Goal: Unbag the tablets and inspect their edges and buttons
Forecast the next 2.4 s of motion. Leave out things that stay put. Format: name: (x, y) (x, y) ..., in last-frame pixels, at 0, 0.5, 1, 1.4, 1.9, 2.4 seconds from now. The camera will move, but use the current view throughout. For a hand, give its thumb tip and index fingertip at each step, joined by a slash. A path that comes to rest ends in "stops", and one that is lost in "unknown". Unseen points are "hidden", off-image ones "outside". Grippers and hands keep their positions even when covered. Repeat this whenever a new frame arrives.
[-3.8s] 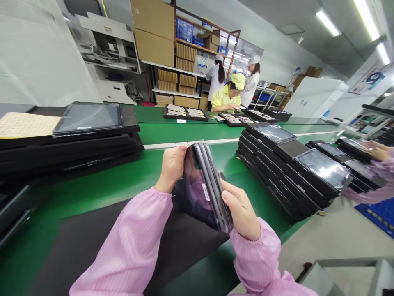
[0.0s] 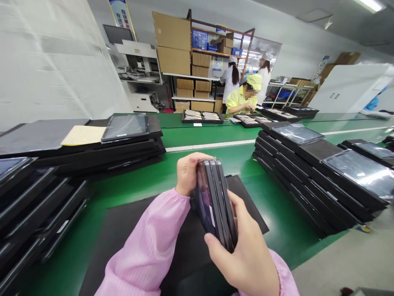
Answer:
stack of three bagged tablets: (214, 203) (201, 196) (191, 194) (192, 188) (187, 191) (187, 189)
left hand: (189, 154)/(205, 160) (176, 140)/(185, 152) (173, 145)/(182, 152) (173, 146)/(183, 148) unknown

